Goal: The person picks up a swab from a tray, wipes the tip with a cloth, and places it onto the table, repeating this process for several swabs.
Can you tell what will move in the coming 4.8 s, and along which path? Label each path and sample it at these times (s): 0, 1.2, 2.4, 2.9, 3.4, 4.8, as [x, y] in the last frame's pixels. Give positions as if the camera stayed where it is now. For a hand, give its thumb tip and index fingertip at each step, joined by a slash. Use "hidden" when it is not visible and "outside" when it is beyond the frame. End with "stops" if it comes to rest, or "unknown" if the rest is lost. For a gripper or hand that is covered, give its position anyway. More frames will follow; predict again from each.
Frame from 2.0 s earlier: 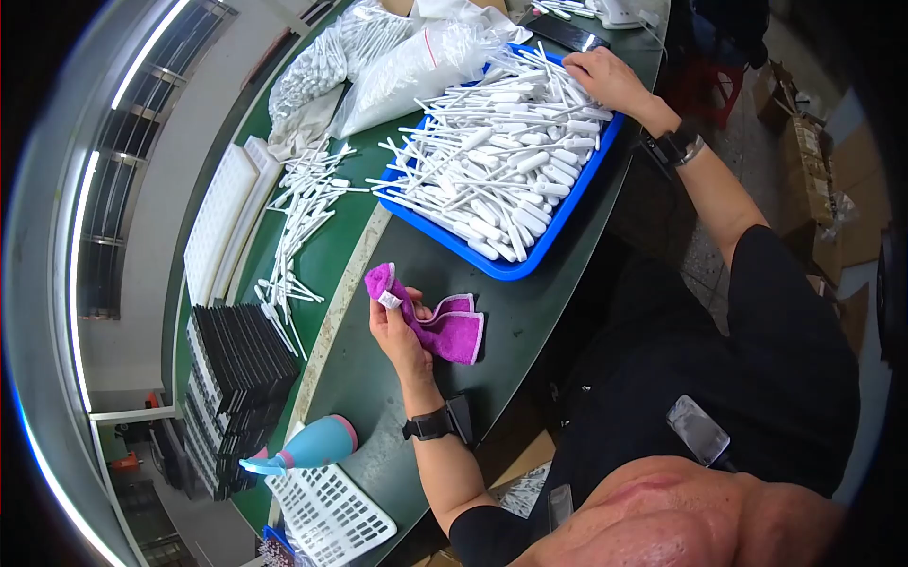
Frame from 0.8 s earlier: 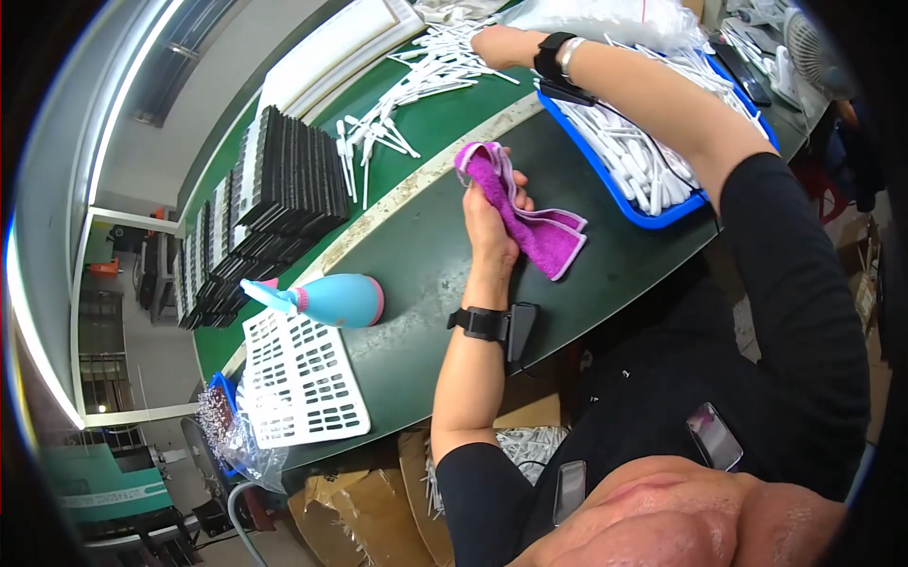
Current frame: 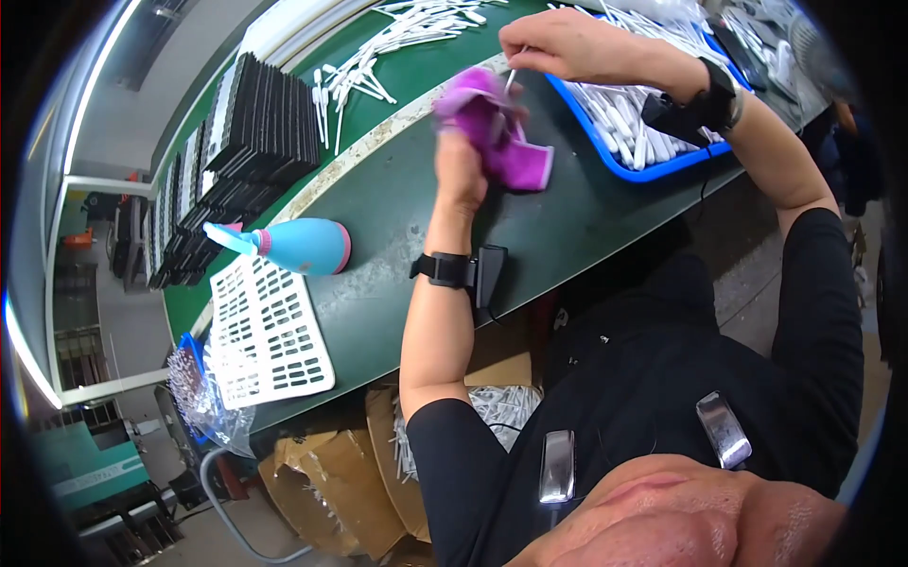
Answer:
purple cloth: [494, 130] [473, 139] [448, 156] [453, 150] [452, 162] [473, 154]
white swab: [512, 77] [503, 90] [480, 140] [485, 125] outside [535, 198]
left hand: [455, 106]/[474, 91] [450, 108]/[483, 111] [410, 128]/[425, 120] [415, 121]/[430, 116] [408, 131]/[423, 126] [421, 116]/[448, 112]
right hand: [524, 68]/[528, 62] [523, 115]/[508, 132] [511, 147]/[492, 160] [519, 139]/[497, 148] outside [486, 25]/[487, 16]

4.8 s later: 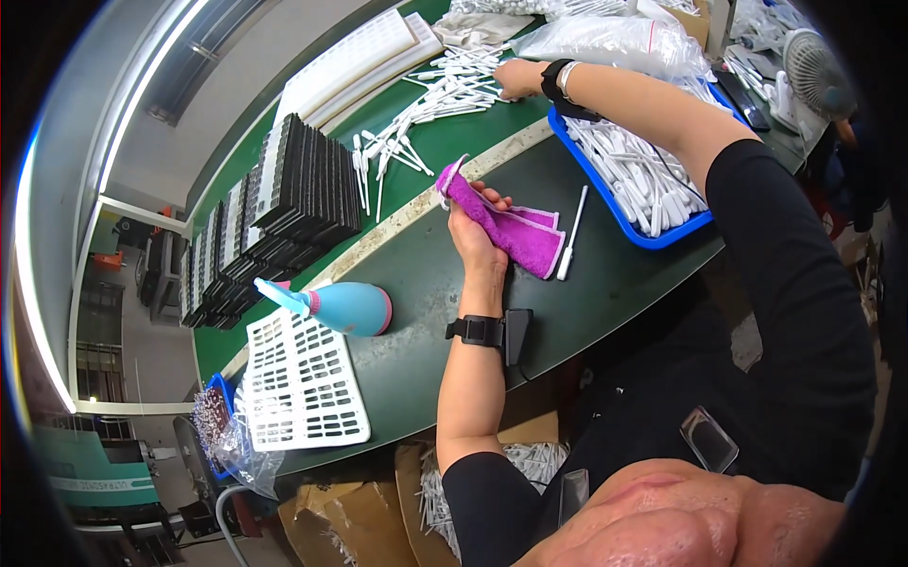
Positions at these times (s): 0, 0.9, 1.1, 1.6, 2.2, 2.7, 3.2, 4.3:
purple cloth: [504, 227] [490, 230] [497, 225] [543, 201] [500, 201] [505, 201] [535, 233] [483, 233]
white swab: hidden [492, 190] [521, 167] [495, 159] [512, 218] [465, 178] [527, 161] [620, 69]
left hand: [455, 190]/[479, 186] [440, 197]/[465, 193] [447, 193]/[471, 189] [500, 188]/[522, 192] [506, 188]/[527, 181] [497, 200]/[507, 196] [520, 199]/[528, 203] [447, 194]/[461, 212]
right hand: [509, 95]/[509, 85] [535, 206]/[523, 223] [544, 189]/[528, 196] [536, 201]/[525, 201] [528, 219]/[531, 227] [520, 202]/[514, 200] [541, 142]/[530, 163] [631, 92]/[637, 98]

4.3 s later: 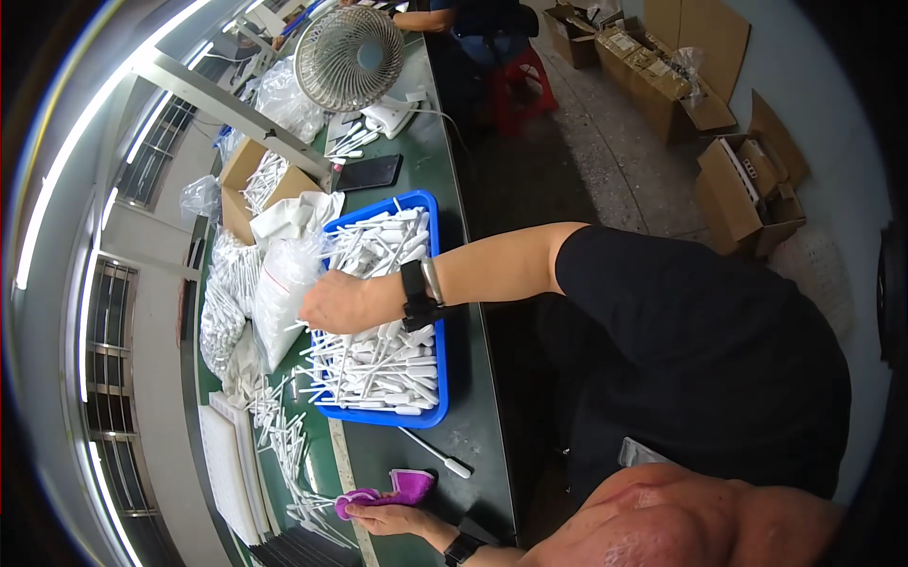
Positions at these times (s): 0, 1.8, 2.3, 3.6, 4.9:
white swab: hidden hidden hidden [287, 500] [347, 477]
left hand: [347, 507]/[368, 498] [343, 516]/[359, 498] [347, 500]/[362, 482] [350, 491]/[369, 474] [351, 516]/[351, 490]
right hand: [319, 326]/[326, 318] [329, 355]/[320, 352] [299, 460]/[294, 460] [293, 486]/[292, 490] [377, 475]/[373, 476]

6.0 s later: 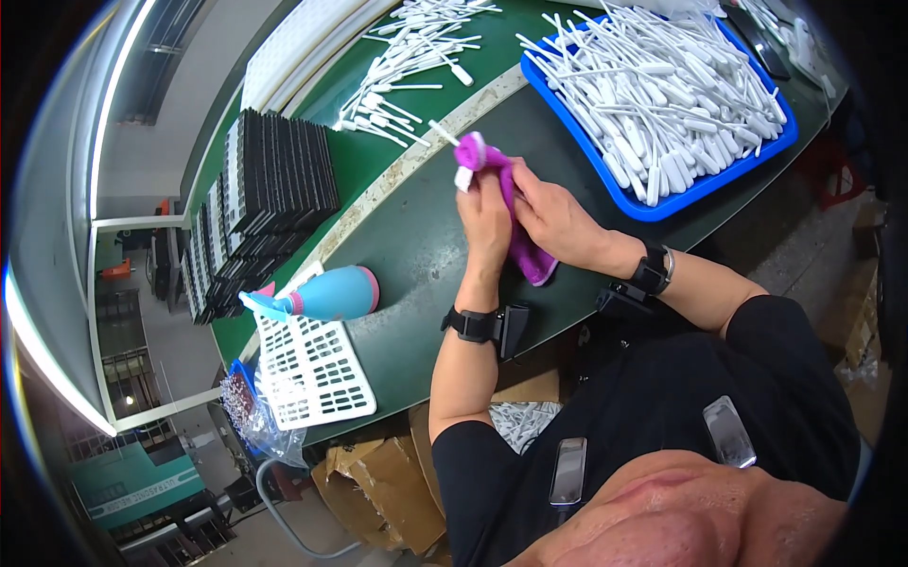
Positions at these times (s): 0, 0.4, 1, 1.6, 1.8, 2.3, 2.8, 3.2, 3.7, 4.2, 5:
purple cloth: [508, 210] [451, 228] [521, 206] [522, 246] [522, 240] [502, 222] [505, 222] [502, 205] [488, 192] [497, 153] [453, 193]
white swab: [457, 145] [485, 201] [469, 150] [539, 164] [562, 139] [521, 238] hidden hidden hidden hidden hidden
white swab: [454, 67] [454, 67] [454, 67] [454, 67] [454, 67] [454, 67] [454, 67] [454, 67] [451, 64] [478, 138] [472, 205]
left hand: [476, 161]/[502, 154] [415, 179]/[439, 181] [479, 160]/[514, 157] [516, 172]/[539, 203] [528, 172]/[545, 193] [486, 161]/[500, 187] [458, 154]/[485, 177] [416, 175]/[466, 167] [408, 177]/[436, 145] [441, 158]/[477, 138] [407, 167]/[431, 159]
right hand: [510, 193]/[502, 176] [507, 201]/[499, 215] [518, 181]/[517, 191] [559, 134]/[532, 135] [585, 115]/[559, 109] [537, 226]/[530, 215] [668, 23]/[669, 19] [497, 19]/[507, 13] [457, 78]/[472, 76] [509, 162]/[509, 179] [495, 214]/[503, 241]

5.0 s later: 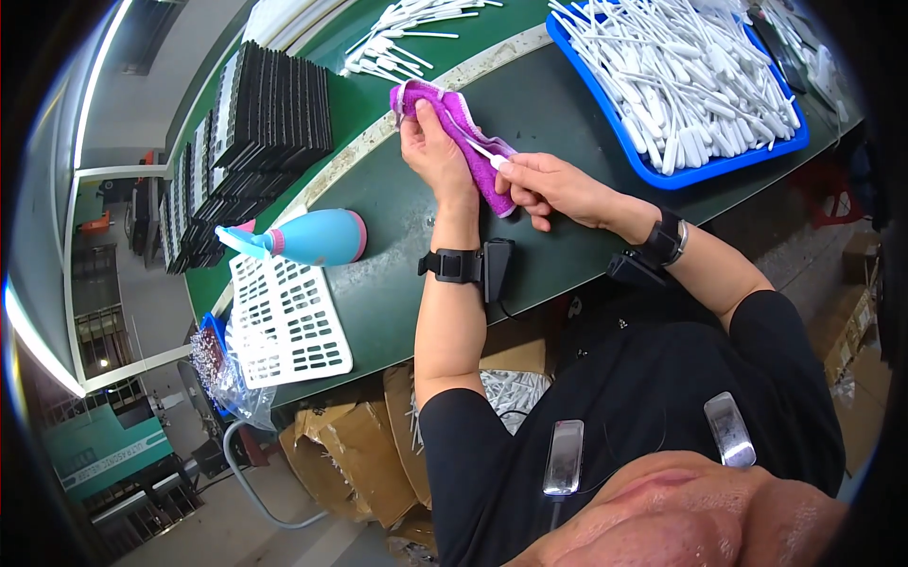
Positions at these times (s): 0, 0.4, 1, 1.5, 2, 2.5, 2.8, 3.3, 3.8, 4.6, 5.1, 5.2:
purple cloth: [461, 139] [480, 135] [516, 152] [517, 157] [517, 156] [514, 151] [513, 156] [516, 155] [540, 161] [545, 159] [533, 119] [557, 132]
white swab: [482, 150] [492, 135] [511, 85] [507, 94] [502, 96] [506, 104] [512, 104] [558, 98] hidden hidden hidden hidden
left hand: [416, 106]/[442, 101] [436, 101]/[469, 104] [481, 99]/[497, 97] [480, 100]/[500, 101] [481, 101]/[500, 101] [483, 102]/[499, 100] [481, 104]/[497, 107] [480, 103]/[497, 102] [499, 103]/[515, 97] [511, 100]/[527, 105] [481, 99]/[496, 94] [548, 111]/[557, 109]
right hand: [506, 162]/[510, 192] [515, 140]/[509, 171] [532, 115]/[516, 128] [527, 127]/[532, 135] [525, 129]/[521, 138] [522, 130]/[505, 133] [522, 133]/[507, 139] [563, 116]/[546, 129] unknown

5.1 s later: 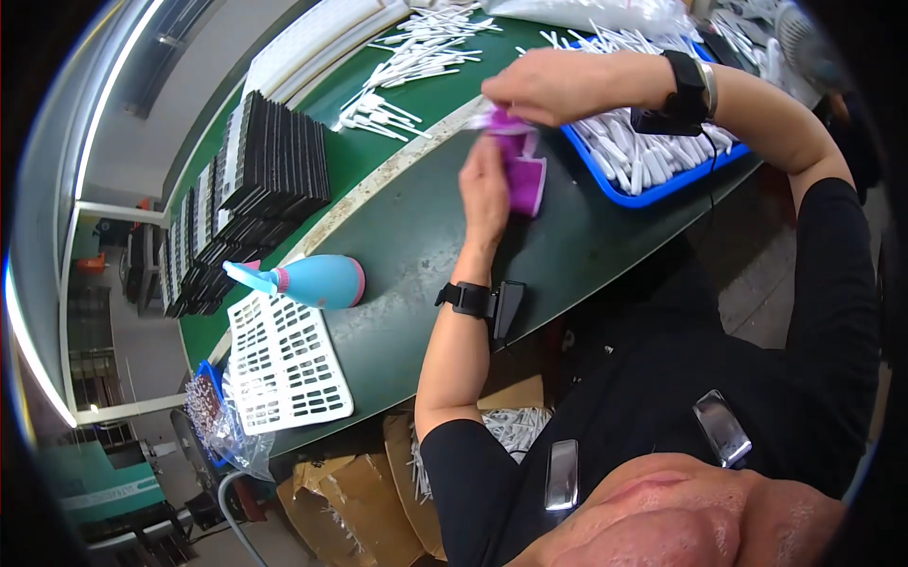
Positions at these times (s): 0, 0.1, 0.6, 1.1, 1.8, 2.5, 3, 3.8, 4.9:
purple cloth: [515, 163] [537, 173] [521, 194] [524, 196] [487, 193] [473, 183] [472, 204] [488, 200] [449, 181]
white swab: hidden [526, 129] [515, 122] [536, 119] [536, 124] [493, 146] [487, 189] hidden hidden
left hand: [468, 148]/[481, 143] [527, 154]/[535, 153] [502, 156]/[523, 161] [498, 148]/[515, 140] [447, 154]/[456, 144] [447, 154]/[458, 144] [445, 155]/[467, 161] [434, 154]/[462, 159] [397, 169]/[420, 148]
right hand: [515, 108]/[513, 98] [539, 124]/[537, 113] [562, 104]/[558, 92] [531, 109]/[522, 119] [534, 139]/[516, 130] [510, 169]/[493, 145] [522, 192]/[504, 178] [640, 58]/[623, 36] [400, 104]/[400, 98]

